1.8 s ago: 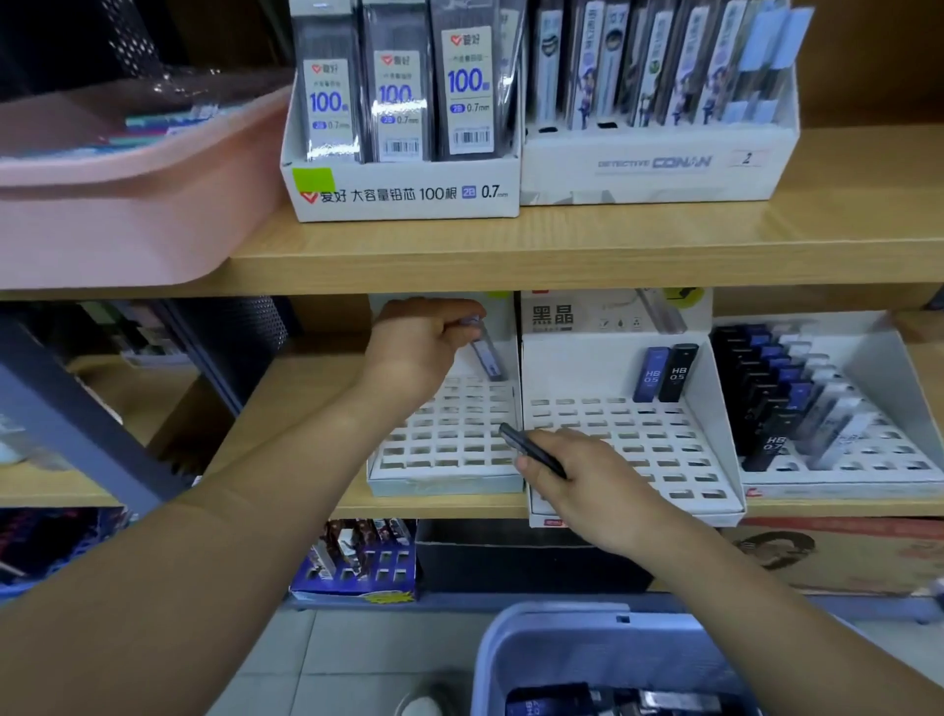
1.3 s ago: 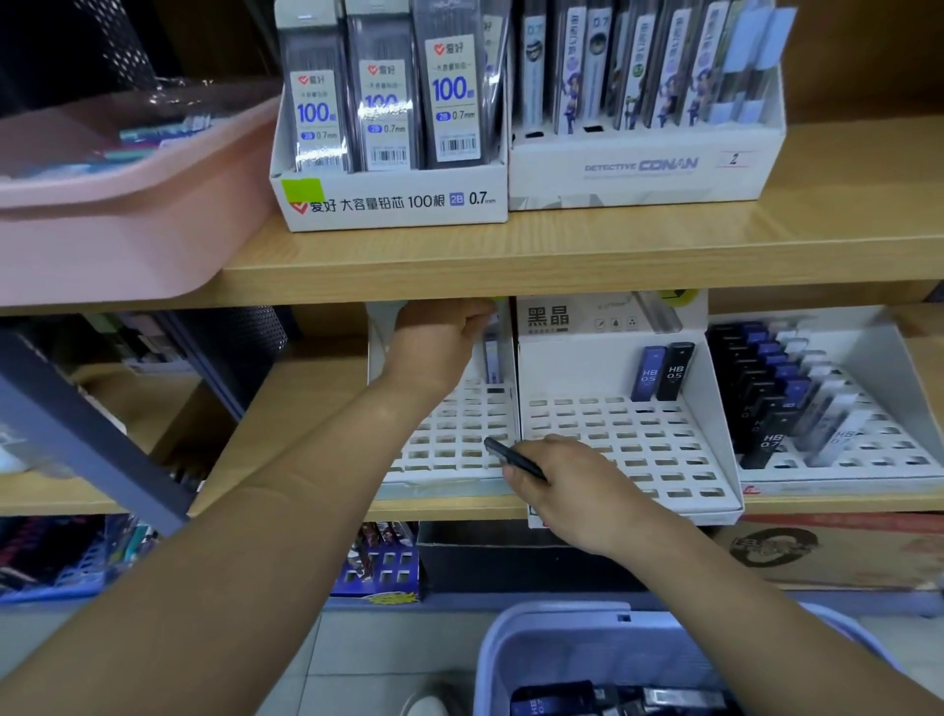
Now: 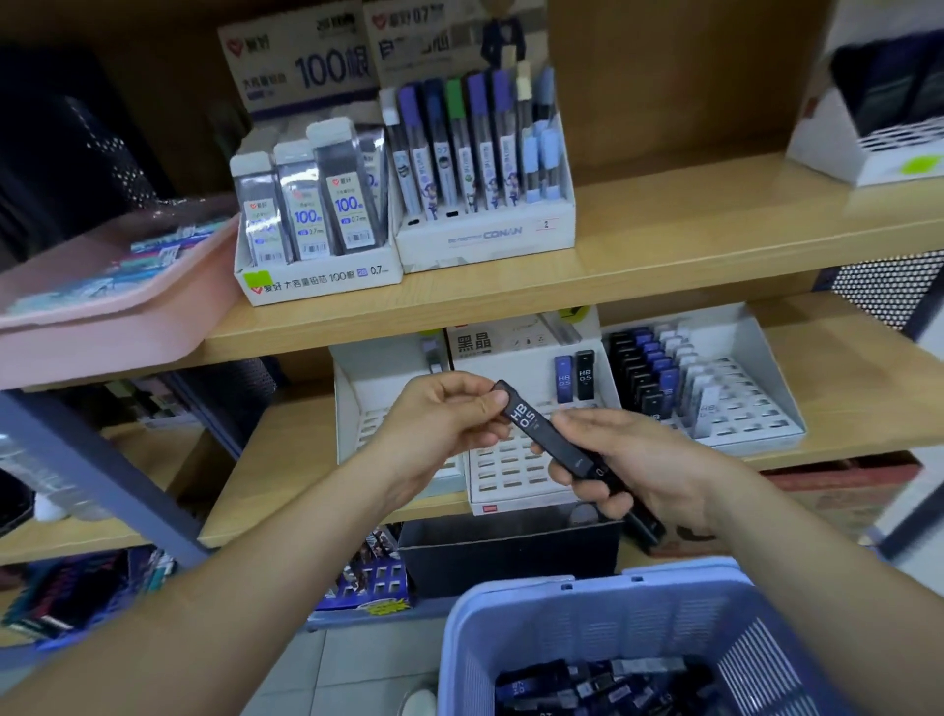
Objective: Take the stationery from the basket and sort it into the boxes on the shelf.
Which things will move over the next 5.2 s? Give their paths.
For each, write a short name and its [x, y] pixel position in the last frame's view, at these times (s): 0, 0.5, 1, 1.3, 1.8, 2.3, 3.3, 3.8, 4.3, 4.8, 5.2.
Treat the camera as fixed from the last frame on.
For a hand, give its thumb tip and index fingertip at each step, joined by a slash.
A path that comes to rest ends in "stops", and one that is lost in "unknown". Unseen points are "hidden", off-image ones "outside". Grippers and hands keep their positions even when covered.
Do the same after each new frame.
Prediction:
black HB 0.5 lead case: [541, 430] [564, 406] [575, 375] [585, 381] stops
black HB 0.5 lead case: [627, 506] [636, 492] [687, 477] [684, 479] [664, 458] [611, 431] [565, 402] [573, 397] [573, 394] [578, 391] [582, 389]
left hand: [505, 402]/[506, 399] [538, 388]/[545, 375] [566, 361]/[571, 350] [573, 365]/[579, 350] [587, 360]/[601, 355] [612, 404]/[620, 387] [574, 378]/[587, 361] [574, 398]/[584, 398] [581, 369]/[576, 371] [590, 378]/[606, 368] [573, 662]/[594, 665]
right hand: [546, 418]/[531, 450] [640, 475]/[610, 430] [688, 439]/[669, 454] [683, 439]/[666, 452] [676, 434]/[658, 421] [671, 427]/[645, 440] [636, 463]/[626, 449] [627, 467]/[626, 452] [629, 467]/[627, 450] [665, 475]/[656, 466] outside/[699, 702]

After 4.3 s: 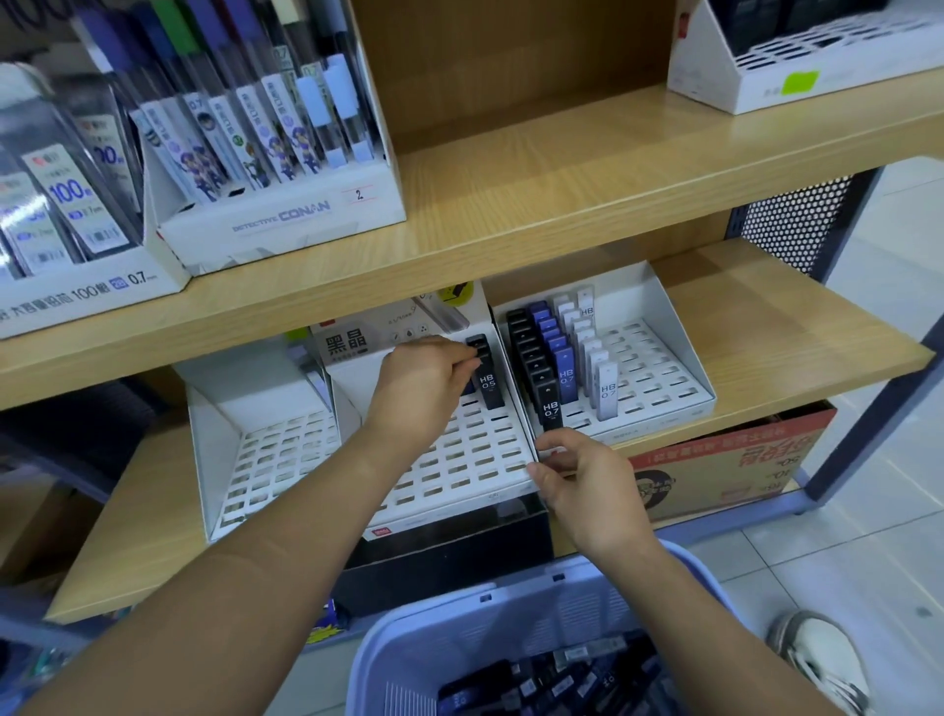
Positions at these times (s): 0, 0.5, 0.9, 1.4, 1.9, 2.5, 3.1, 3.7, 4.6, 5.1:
white HB 0.7 lead case: hidden hidden hidden hidden hidden [492, 705] [475, 624] [487, 561] [490, 434] [614, 321]
blue HB 0.7 lead case: hidden hidden hidden hidden hidden [589, 676] [515, 688] [525, 545] [639, 452] [712, 367]
blue HB 0.7 lead case: hidden hidden hidden hidden hidden hidden [549, 701] [555, 562] [657, 452] [728, 364]
white HB 0.5 lead case: hidden hidden hidden hidden hidden hidden [543, 655] [566, 522] hidden hidden
black HB 0.7 lead case: hidden hidden hidden hidden hidden outside outside [613, 709] [733, 585] [787, 472]
left hand: [470, 358]/[469, 360] [470, 373]/[491, 356] [491, 687]/[516, 683] outside/[494, 674] outside/[476, 692] outside [502, 628]/[506, 623] [475, 530]/[489, 511] [444, 410]/[455, 403] [591, 301]/[584, 284]
right hand: [534, 463]/[531, 443] [568, 470]/[560, 460] outside/[630, 699] outside/[588, 639] [626, 715]/[592, 648] [585, 694]/[593, 705] [530, 700]/[518, 687] [500, 588]/[482, 587] [615, 484]/[633, 498] [692, 395]/[703, 399]

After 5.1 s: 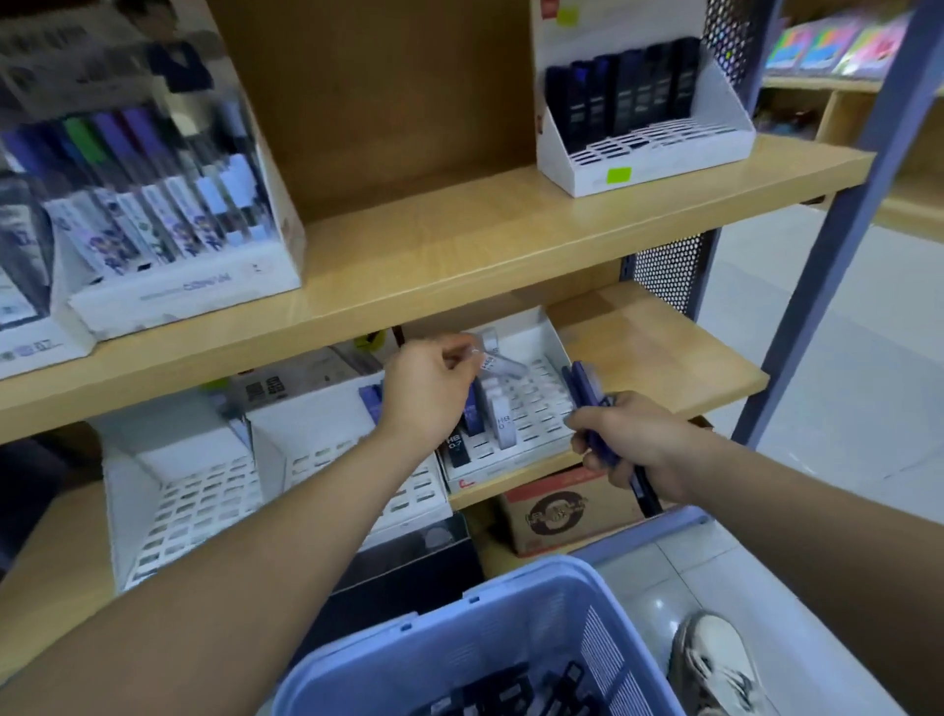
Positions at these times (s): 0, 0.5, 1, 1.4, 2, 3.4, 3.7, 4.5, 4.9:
blue HB 0.7 lead case: [580, 399] [569, 399] [589, 394] [569, 388] [529, 400] [466, 411] [471, 419] [467, 409] [467, 409]
blue HB 0.7 lead case: [592, 396] [583, 393] [606, 387] [591, 379] [571, 368] [559, 415] [559, 409] [512, 400] [455, 425]
black HB 0.7 lead case: [639, 484] [614, 478] [632, 470] [623, 463] [626, 452] [621, 482] [623, 476] [592, 471] [604, 470]
left hand: [475, 347]/[472, 332] [487, 337]/[483, 346] [494, 330]/[494, 330] [505, 323]/[519, 330] [497, 412]/[503, 376] [463, 392]/[468, 375] [466, 394]/[471, 379] [520, 434]/[507, 404] [413, 435]/[438, 411]
right hand: [565, 423]/[575, 426] [552, 409]/[555, 419] [573, 396]/[565, 403] [556, 388]/[540, 396] [534, 390]/[539, 406] [544, 409]/[547, 421] [547, 400]/[547, 417] [498, 399]/[507, 402] [511, 411]/[521, 408]

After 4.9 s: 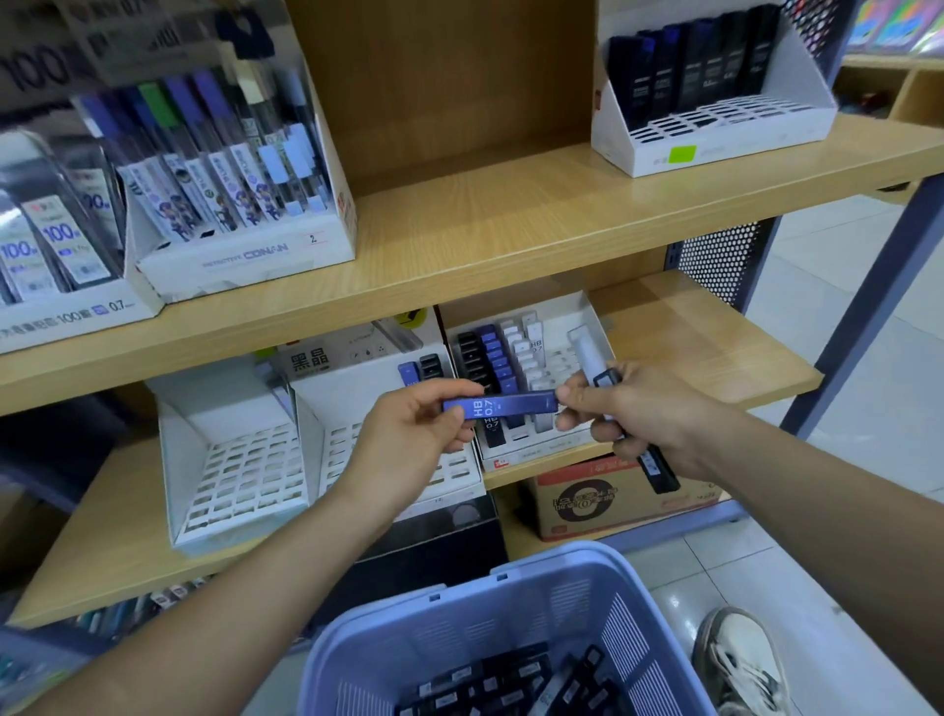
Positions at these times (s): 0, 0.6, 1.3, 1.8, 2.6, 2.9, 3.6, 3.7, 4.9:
white HB 0.5 lead case: [592, 362] [609, 395] [610, 384] [591, 381] [476, 446] [445, 464] [516, 365] [480, 413] [547, 340]
black HB 0.7 lead case: [649, 459] [659, 462] [666, 452] [658, 441] [564, 481] [515, 494] [473, 447] [466, 449] [669, 408]
left hand: [457, 411]/[484, 390] [495, 386]/[506, 363] [513, 385]/[518, 367] [522, 384]/[532, 346] [490, 459]/[469, 464] [459, 462]/[444, 373] [489, 500]/[465, 444] [494, 499]/[462, 441] [542, 312]/[541, 314]
right hand: [555, 394]/[565, 392] [580, 385]/[579, 382] [594, 371]/[589, 380] [568, 375]/[580, 373] [461, 416]/[480, 420] [415, 428]/[432, 440] [509, 324]/[505, 333] [466, 372]/[474, 385] [638, 383]/[644, 358]

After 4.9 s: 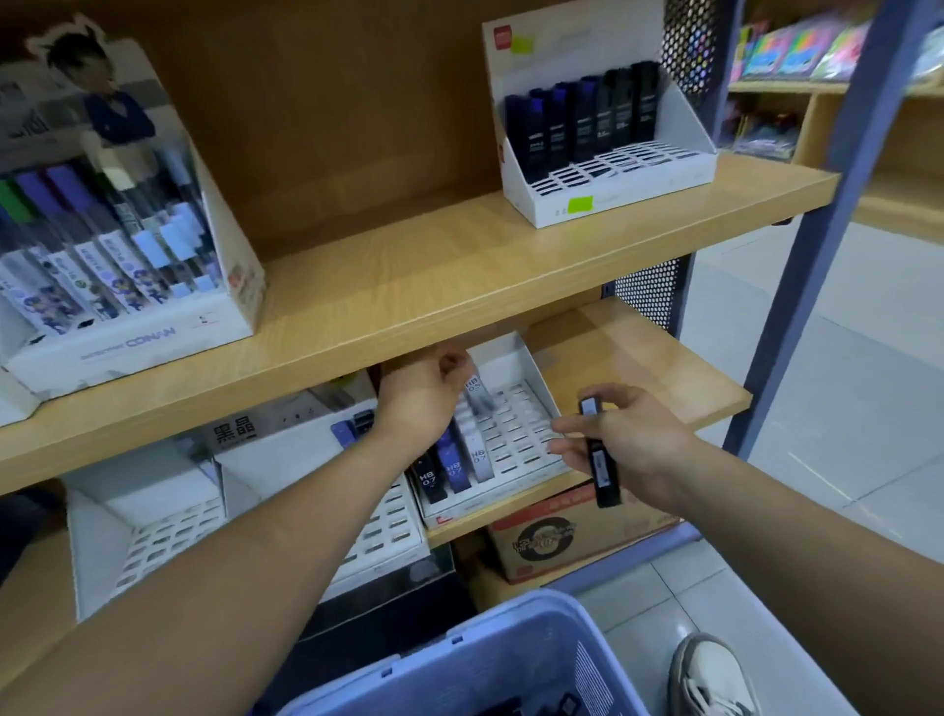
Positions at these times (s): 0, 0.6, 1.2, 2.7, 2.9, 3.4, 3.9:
white HB 0.5 lead case: [476, 388] [474, 394] [478, 398] [312, 461] [313, 459] [318, 456] hidden
black HB 0.7 lead case: [599, 450] [576, 435] [569, 447] [426, 469] [427, 467] [413, 464] [374, 493]
left hand: [469, 361]/[469, 363] [468, 366]/[470, 367] [476, 376]/[476, 386] [304, 446]/[313, 435] [294, 445]/[307, 430] [302, 434]/[312, 432] [361, 469]/[365, 456]
right hand: [566, 428]/[572, 400] [547, 403]/[540, 412] [530, 435]/[533, 433] [425, 459]/[405, 464] [429, 461]/[405, 462] [418, 467]/[401, 448] [416, 498]/[410, 502]

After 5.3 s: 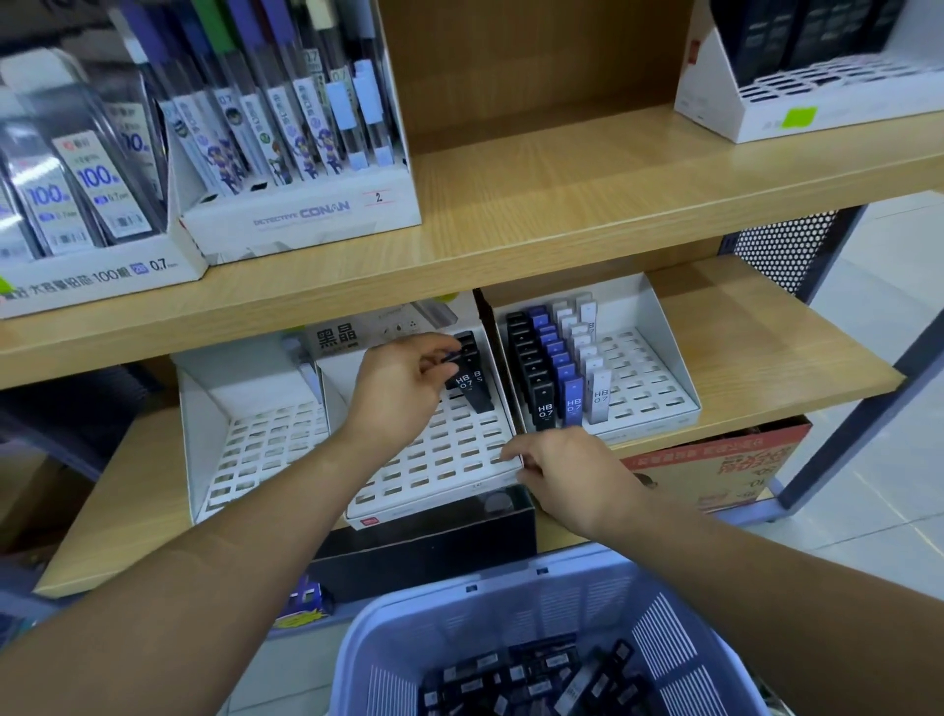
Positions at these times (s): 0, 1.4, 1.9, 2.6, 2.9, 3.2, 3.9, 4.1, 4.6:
black HB 0.7 lead case: [469, 382] [610, 312] stops
bunch of mixed lead cases: hidden hidden hidden hidden hidden hidden [599, 690] [588, 680] [535, 685]
left hand: [451, 365]/[461, 346] [619, 290]/[620, 280] [607, 276]/[607, 275] [627, 360]/[650, 346] [538, 631]/[565, 645] outside outside outside [540, 682]/[543, 671]
right hand: [524, 465]/[496, 448] [684, 414]/[676, 373] [687, 412]/[679, 386] [689, 410]/[665, 373] [656, 636]/[643, 630] outside [618, 695]/[616, 688] [599, 698]/[611, 694] [522, 669]/[525, 712]

